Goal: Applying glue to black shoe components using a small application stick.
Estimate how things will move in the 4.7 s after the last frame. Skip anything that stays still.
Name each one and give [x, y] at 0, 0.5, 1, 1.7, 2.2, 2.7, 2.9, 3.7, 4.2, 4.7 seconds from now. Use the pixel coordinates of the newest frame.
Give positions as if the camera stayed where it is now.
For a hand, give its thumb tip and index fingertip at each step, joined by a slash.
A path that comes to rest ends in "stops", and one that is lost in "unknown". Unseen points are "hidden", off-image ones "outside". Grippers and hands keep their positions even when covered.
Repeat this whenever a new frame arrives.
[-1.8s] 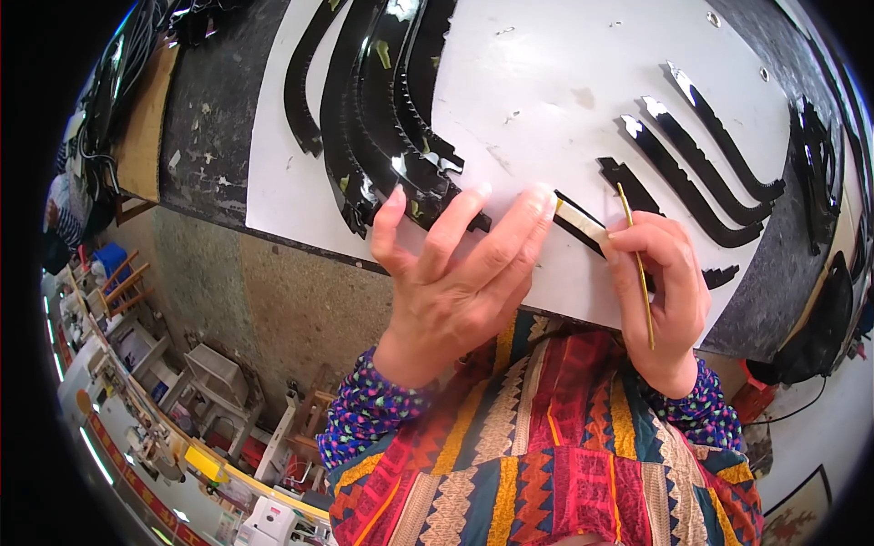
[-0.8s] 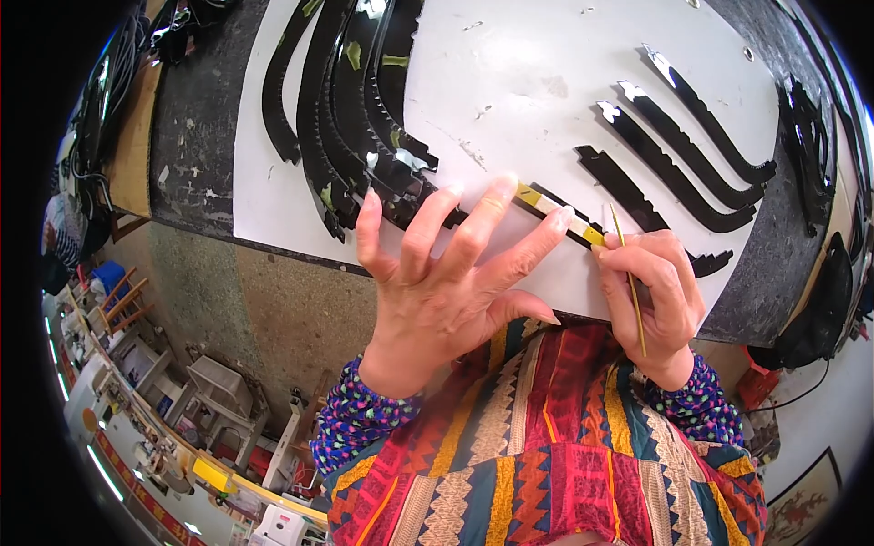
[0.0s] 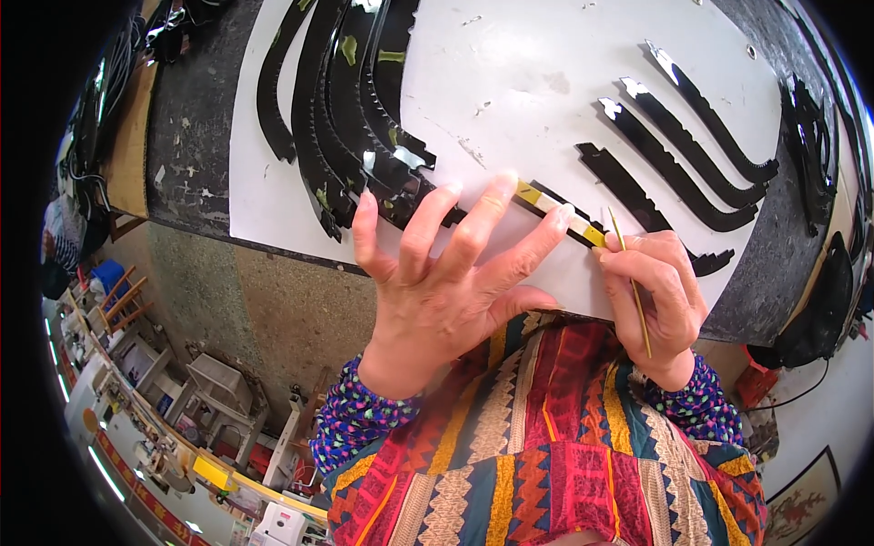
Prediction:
thin yellow application stick: [632, 280] [635, 274] [628, 204] [620, 197] [577, 189] [656, 215] [679, 224] [740, 252] [741, 262] [742, 265]
yellow-tipped flat template strip: [563, 216] [562, 213] [562, 204] [557, 200] [531, 160] [482, 144] [464, 148] [730, 218] [733, 228] [734, 232]
bunch of curved black shoe strips: [668, 168] [668, 168] [668, 168] [668, 168] [668, 168] [668, 168] [668, 168] [667, 211] [685, 188] [684, 168]
right hand: [603, 260]/[610, 249] [610, 258]/[613, 244] [579, 196]/[561, 190] [570, 188]/[559, 189] [553, 184]/[562, 162] [510, 154]/[507, 126] [490, 166]/[488, 142] [730, 233]/[736, 237] [731, 245]/[738, 248] [731, 248]/[740, 253]

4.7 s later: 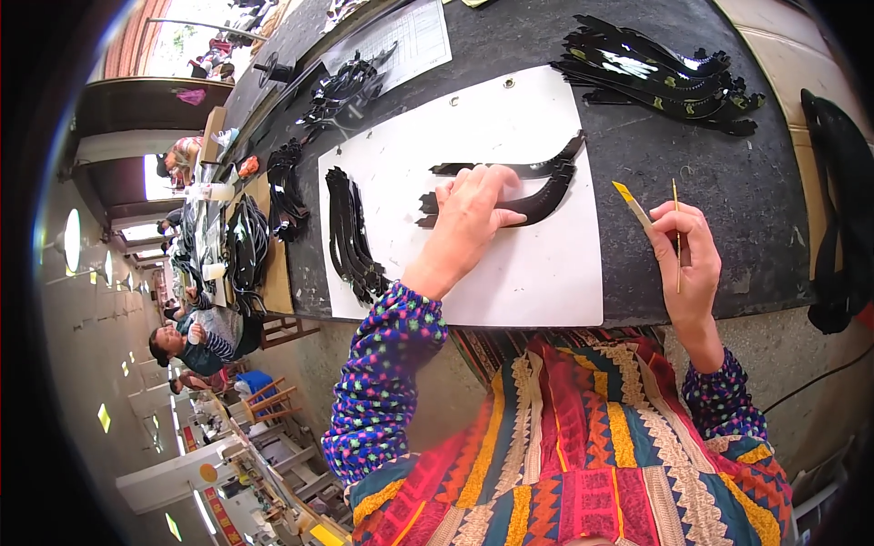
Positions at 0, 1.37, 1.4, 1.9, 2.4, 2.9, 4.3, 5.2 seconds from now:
thin yellow application stick: [677, 235] [670, 242] [668, 242] [670, 228] [682, 242] [681, 221] hidden [534, 210]
bunch of curved black shoe strips: [522, 202] [514, 181] [512, 180] [629, 69] hidden hidden hidden hidden
curved glossy black shoe strip: hidden hidden hidden hidden hidden [354, 217] [443, 225] [514, 254]
curved glossy black shoe strip: hidden hidden hidden hidden hidden [330, 228] [349, 295] [427, 275]
left hand: [513, 219]/[509, 202] [511, 201]/[501, 178] [510, 200]/[501, 177] [660, 66]/[666, 36] [356, 223]/[334, 223] [359, 229]/[349, 229] [393, 242]/[391, 230] [481, 251]/[473, 240]
right hand: [652, 227]/[659, 225] [648, 235]/[654, 231] [647, 235]/[654, 231] [646, 238]/[654, 234] [661, 238]/[661, 238] [665, 223]/[663, 219] [416, 254]/[412, 246] [537, 240]/[547, 231]

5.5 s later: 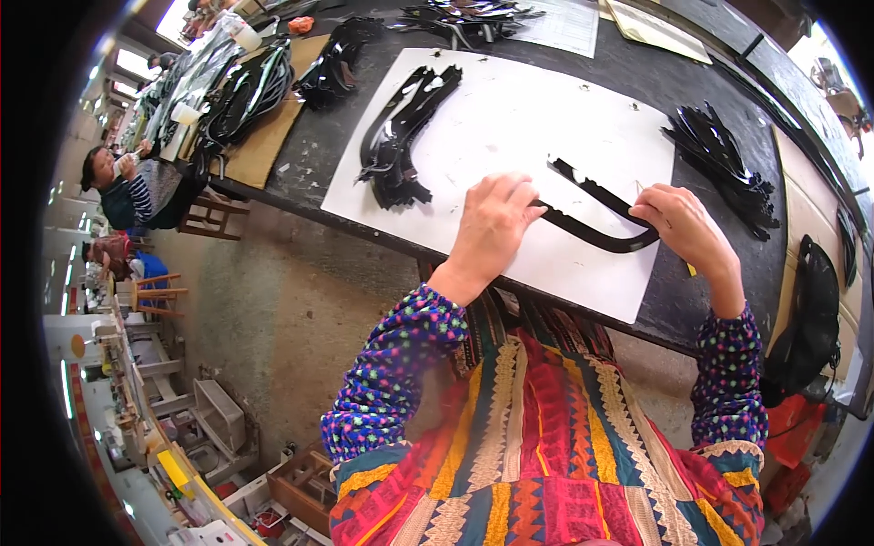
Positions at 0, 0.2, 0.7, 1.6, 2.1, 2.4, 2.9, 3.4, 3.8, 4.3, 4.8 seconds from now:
thin yellow application stick: [639, 191] [643, 170] hidden hidden hidden [637, 121] [482, 51] hidden hidden hidden [616, 143]
curved glossy black shoe strip: [605, 197] [608, 198] [596, 218] stops
curved glossy black shoe strip: hidden hidden [399, 99] [428, 48] [591, 166] [617, 172] [623, 173] [629, 174] stops
curved glossy black shoe strip: hidden hidden hidden hidden hidden hidden [426, 113] [439, 125] [436, 115] [488, 96] [596, 184]
curved glossy black shoe strip: hidden hidden hidden hidden hidden hidden hidden hidden [428, 115] [470, 117] [599, 192]
left hand: [541, 211]/[534, 200] [518, 195]/[516, 181] [395, 119]/[385, 120] [455, 72]/[409, 46] [608, 214]/[597, 195] [421, 118]/[398, 96] [406, 125]/[394, 124] [428, 142]/[417, 124] [423, 136]/[415, 122] [435, 119]/[434, 135] [476, 169]/[480, 144]
right hand: [635, 208]/[642, 211] [636, 193]/[640, 188] [454, 179]/[433, 157] [468, 90]/[459, 89] [610, 183]/[603, 164] [615, 150]/[615, 142] [458, 92]/[457, 63] [461, 83]/[466, 71] [447, 102]/[455, 111] [463, 86]/[468, 80] [589, 203]/[583, 195]

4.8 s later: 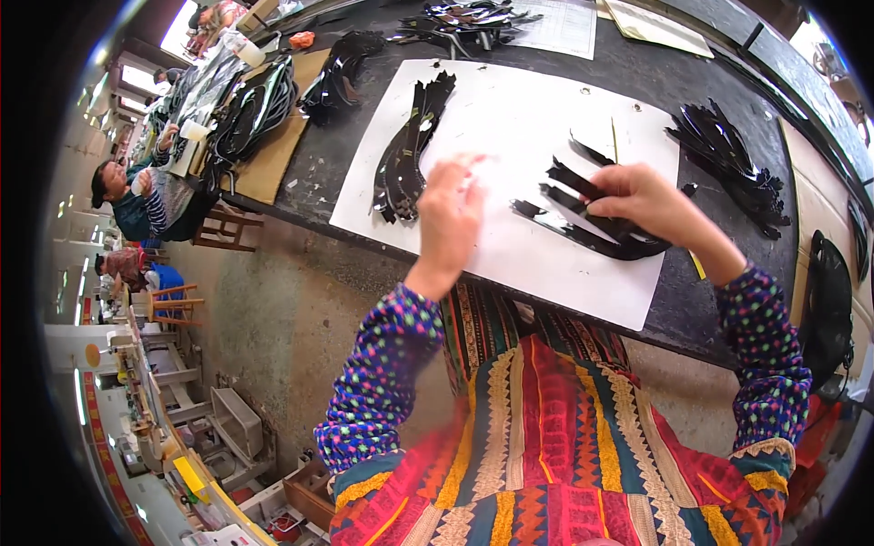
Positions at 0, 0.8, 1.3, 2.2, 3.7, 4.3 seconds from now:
thin yellow application stick: [615, 147] [644, 146] [663, 146] [729, 216] [628, 165] [623, 162]
yellow-tipped flat template strip: [698, 265] [698, 265] [698, 265] [698, 265] [597, 180] [596, 184]
curved glossy black shoe strip: [601, 158] [601, 158] [610, 169] [612, 197] stops
curved glossy black shoe strip: [595, 191] [611, 221] stops
curved glossy black shoe strip: [601, 198] [621, 212] [584, 225] [611, 233] stops
left hand: [476, 182]/[479, 157] [565, 252]/[576, 233] [574, 249]/[580, 220] [566, 213]/[575, 177] [573, 226]/[572, 178] [573, 230]/[571, 189]
right hand: [590, 211]/[584, 203] [625, 191]/[616, 191] [629, 180]/[622, 159] [703, 269]/[707, 245] [627, 192]/[617, 172] [621, 194]/[614, 172]

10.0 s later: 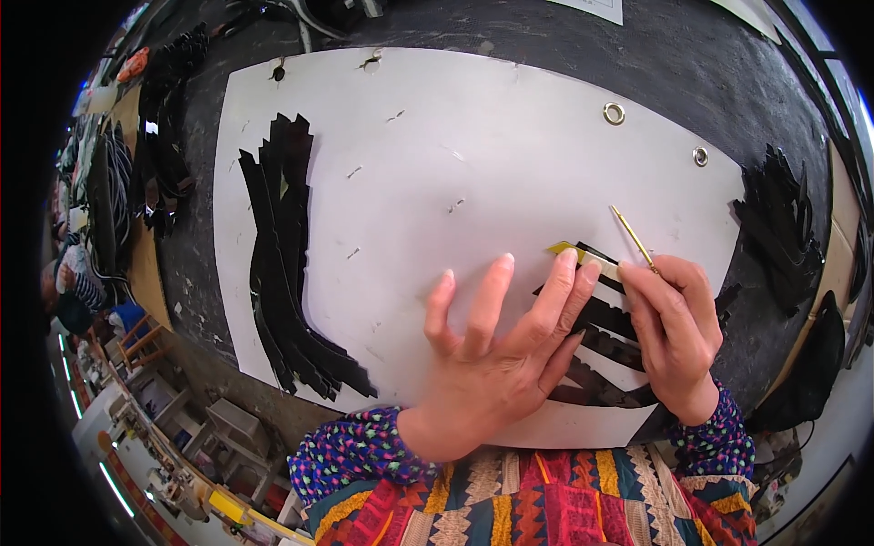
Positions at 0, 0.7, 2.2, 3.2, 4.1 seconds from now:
yellow-tipped flat template strip: [602, 266] [606, 269] [603, 256] [613, 252] [604, 254]
left hand: [558, 328]/[577, 273] [564, 331]/[582, 275] [555, 310]/[588, 257] [572, 305]/[590, 255] [568, 303]/[591, 254]
right hand: [630, 289]/[632, 263] [628, 292]/[636, 266] [622, 275]/[629, 260] [639, 243]/[611, 237] [598, 235]/[594, 230]

